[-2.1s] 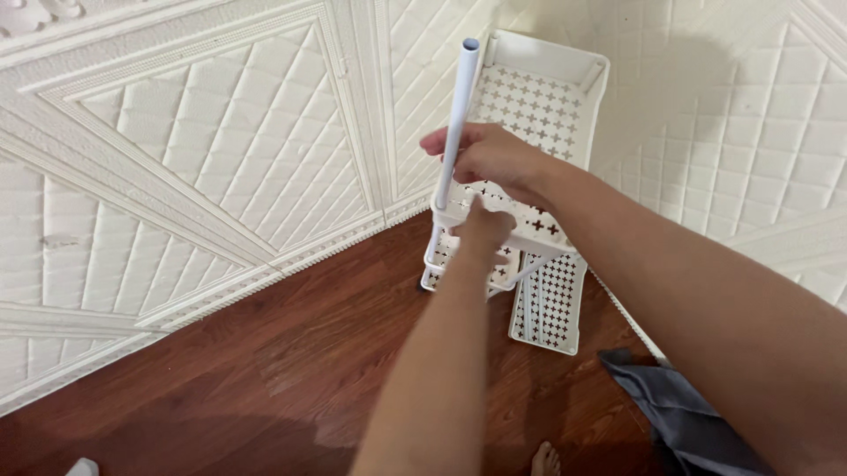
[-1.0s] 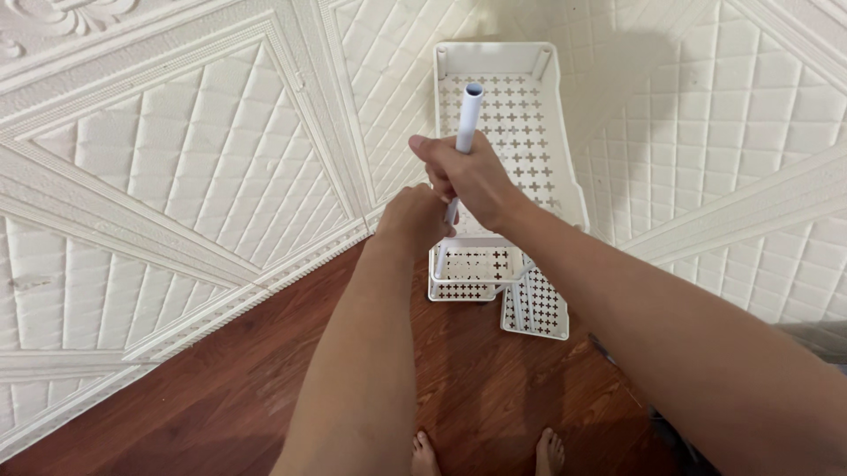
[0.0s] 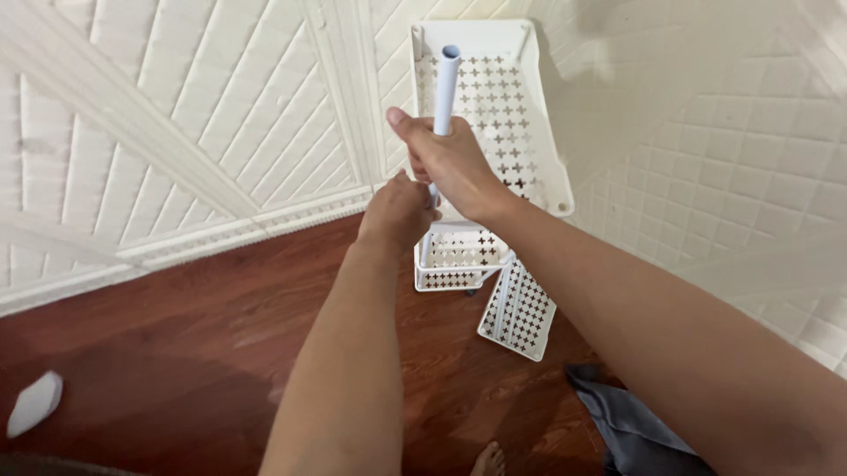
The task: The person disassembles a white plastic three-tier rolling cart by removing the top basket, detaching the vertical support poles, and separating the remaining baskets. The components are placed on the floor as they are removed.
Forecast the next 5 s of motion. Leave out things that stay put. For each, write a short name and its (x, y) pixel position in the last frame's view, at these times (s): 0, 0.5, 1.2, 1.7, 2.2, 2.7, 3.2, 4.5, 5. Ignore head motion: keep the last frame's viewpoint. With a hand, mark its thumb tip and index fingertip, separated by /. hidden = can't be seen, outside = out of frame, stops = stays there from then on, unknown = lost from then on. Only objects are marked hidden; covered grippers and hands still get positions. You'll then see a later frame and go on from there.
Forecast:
white tube pole: (441, 130) (463, 137) (521, 127) (550, 125) (550, 132) (545, 132) (546, 127) (551, 128) (554, 124)
white perforated plastic basket: (487, 122) (461, 112) (479, 102) (488, 100) (498, 100) (489, 98) stops
white tiered rolling cart: (461, 251) (451, 242) (460, 234) (460, 214) (466, 216) (459, 214) (459, 211) stops
left hand: (434, 215)/(429, 208) (452, 217)/(440, 208) (489, 224)/(475, 217) (511, 225)/(496, 217) (509, 226)/(497, 220) (507, 220)/(493, 220) (495, 204)/(495, 207) (510, 222)/(494, 216) (511, 222)/(492, 216)
right hand: (394, 115)/(428, 156) (414, 120)/(445, 163) (475, 112)/(495, 160) (494, 124)/(540, 159) (503, 123)/(536, 162) (493, 122)/(524, 164) (525, 83)/(527, 150) (510, 113)/(551, 155) (516, 105)/(549, 151)

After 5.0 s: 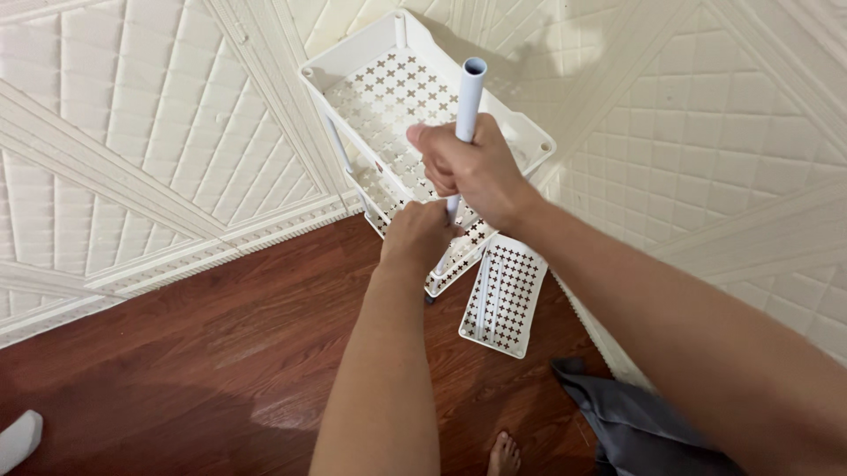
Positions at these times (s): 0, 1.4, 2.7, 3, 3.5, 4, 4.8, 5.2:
white tube pole: (463, 140) (571, 160) (538, 270) (533, 281) (526, 269) hidden hidden hidden
white perforated plastic basket: (421, 112) (385, 138) hidden hidden hidden hidden (377, 192) (388, 181)
white tiered rolling cart: (426, 218) (392, 238) (381, 254) (381, 254) (381, 254) (381, 254) (381, 254) (410, 272)
left hand: (462, 231)/(444, 227) (466, 213)/(460, 209) (540, 294)/(534, 292) (536, 302)/(529, 299) (539, 299)/(526, 290) (566, 207)/(549, 197) (263, 220)/(242, 205) (271, 246)/(279, 250)
right hand: (418, 128)/(458, 168) (568, 132)/(568, 127) (536, 282)/(533, 281) (531, 290)/(531, 290) (546, 286)/(544, 280) (564, 181)/(557, 175) (329, 171)/(328, 163) (280, 197)/(284, 192)

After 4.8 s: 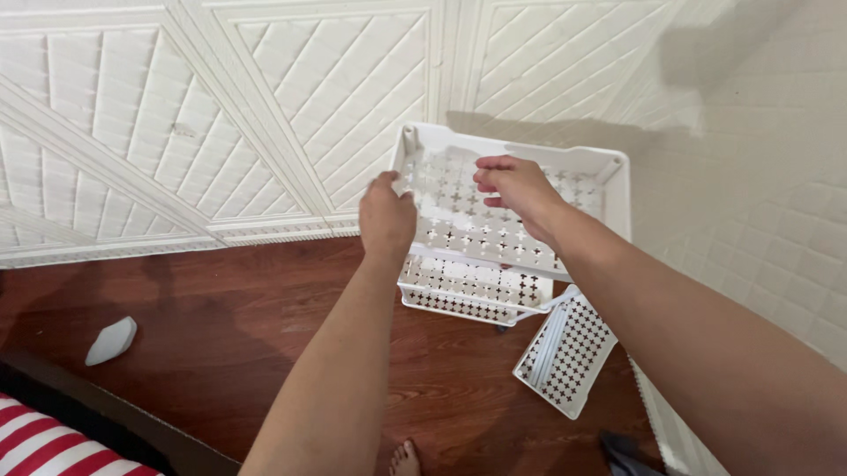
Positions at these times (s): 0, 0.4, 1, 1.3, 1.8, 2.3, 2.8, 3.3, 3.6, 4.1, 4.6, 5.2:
white perforated plastic basket: (513, 205) (527, 198) (544, 192) (573, 159) (584, 162) (595, 158) (596, 166) (607, 172) (596, 179) (593, 193) (550, 187) (574, 186)
white tiered rolling cart: (474, 284) (467, 276) (482, 294) (531, 287) (561, 282) (570, 249) (566, 248) (565, 252) (541, 276) (531, 297) (541, 307) (539, 285)
left hand: (408, 197)/(395, 179) (405, 220)/(407, 226) (415, 235)/(425, 245) (444, 229)/(460, 230) (471, 283)/(471, 268) (521, 278)/(515, 280) (530, 284)/(517, 280) (529, 298)/(525, 289) (482, 254)/(451, 218) (476, 262)/(471, 238) (508, 307)/(500, 285) (528, 304)/(522, 299)
right hand: (481, 174)/(478, 166) (431, 182)/(430, 178) (410, 227)/(409, 221) (465, 253)/(447, 226) (473, 284)/(472, 261) (518, 258)/(527, 259) (509, 258)/(526, 262) (523, 262)/(540, 270) (536, 280)/(559, 281) (580, 317)/(605, 313) (634, 289)/(634, 287) (522, 305)/(551, 299)

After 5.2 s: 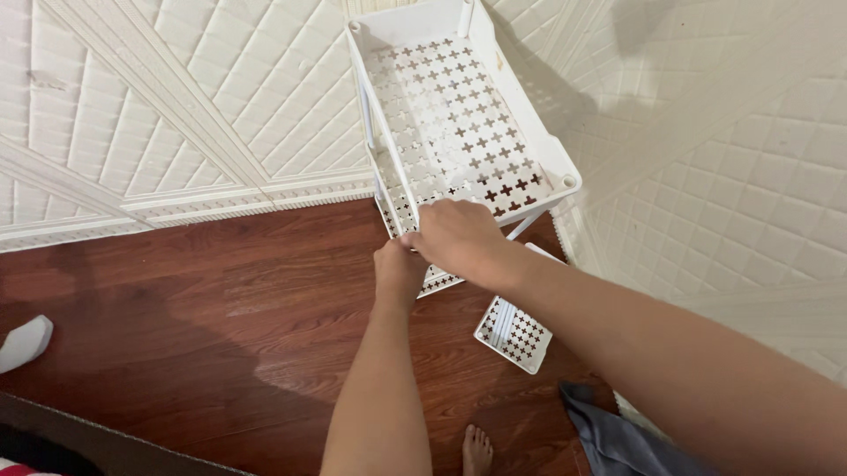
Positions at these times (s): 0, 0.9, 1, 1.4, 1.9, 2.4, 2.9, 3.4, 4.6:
white perforated plastic basket: (453, 122) (471, 121) (467, 121) (471, 121) (468, 117) (466, 124) (445, 150) (411, 151) (493, 125)
white tiered rolling cart: (430, 225) (439, 220) (439, 220) (438, 218) (437, 211) (435, 213) (420, 229) (419, 245) (459, 219)
left hand: (425, 246)/(421, 242) (431, 241)/(433, 235) (431, 240)/(434, 236) (434, 243)/(436, 237) (436, 239)/(437, 236) (445, 248)/(443, 251) (479, 280)/(464, 281) (382, 244)/(370, 254) (442, 264)/(443, 259)
right hand: (407, 242)/(437, 235) (437, 238)/(449, 229) (438, 240)/(450, 230) (438, 242)/(452, 230) (427, 234)/(446, 225) (429, 232)/(448, 233) (463, 262)/(474, 253) (524, 217)/(523, 209) (429, 235)/(446, 240)

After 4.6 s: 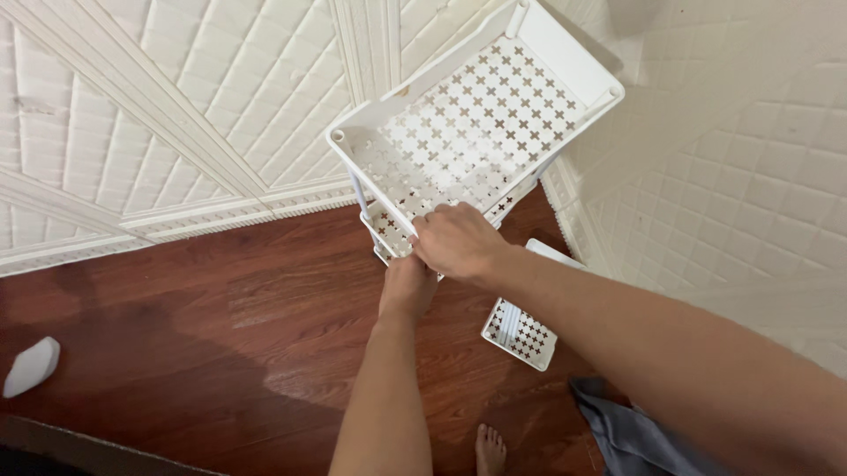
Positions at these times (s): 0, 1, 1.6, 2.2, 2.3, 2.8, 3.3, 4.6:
white perforated plastic basket: (470, 122) (418, 117) (408, 121) (381, 144) (380, 145) (387, 142) (413, 134) (411, 157)
white tiered rolling cart: (443, 218) (423, 221) (415, 227) (407, 245) (408, 246) (409, 245) (409, 239) (416, 250)
left hand: (430, 264)/(431, 259) (363, 238)/(369, 236) (404, 242)/(393, 236) (525, 236)/(508, 229) (524, 234)/(506, 234) (515, 230)/(502, 240) (509, 240)/(506, 244) (476, 259)/(486, 255)
right hand: (413, 238)/(431, 241) (355, 227)/(370, 213) (490, 191)/(487, 184) (503, 218)/(502, 207) (503, 221)/(501, 211) (504, 222)/(499, 214) (516, 229)/(509, 215) (517, 245)/(511, 256)

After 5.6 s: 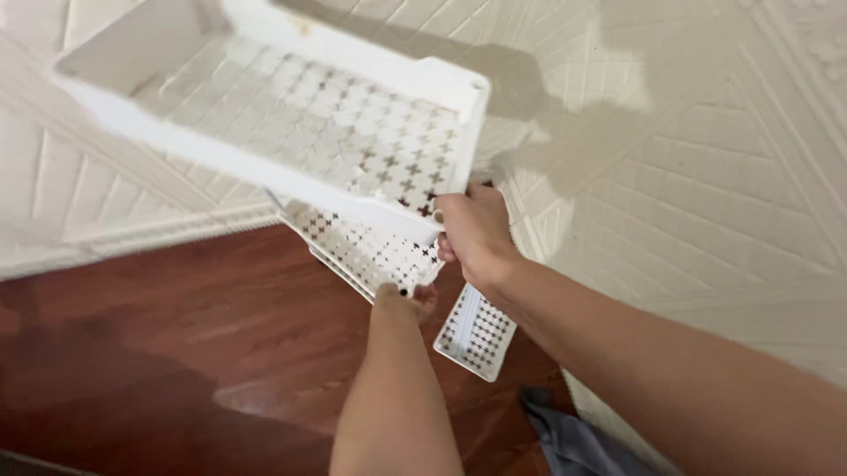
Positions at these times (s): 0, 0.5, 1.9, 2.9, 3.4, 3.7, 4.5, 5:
white perforated plastic basket: (298, 112) (351, 108) (545, 262) (502, 303) (486, 311) stops
white tiered rolling cart: (368, 241) (348, 220) (348, 220) (348, 220) (348, 220) (348, 220) (348, 220) (331, 207)
left hand: (401, 275)/(415, 271) (417, 289)/(429, 286) (470, 323)/(466, 287) (452, 343)/(451, 321) (470, 342)/(460, 321) (482, 303)/(466, 281) (337, 329)/(329, 295) (336, 338)/(331, 323)
right hand: (440, 201)/(430, 201) (486, 229)/(480, 222) (559, 374)/(567, 362) (519, 380)/(527, 371) (527, 361)/(537, 355) (524, 292)/(523, 285) (328, 314)/(329, 293) (264, 328)/(274, 317)

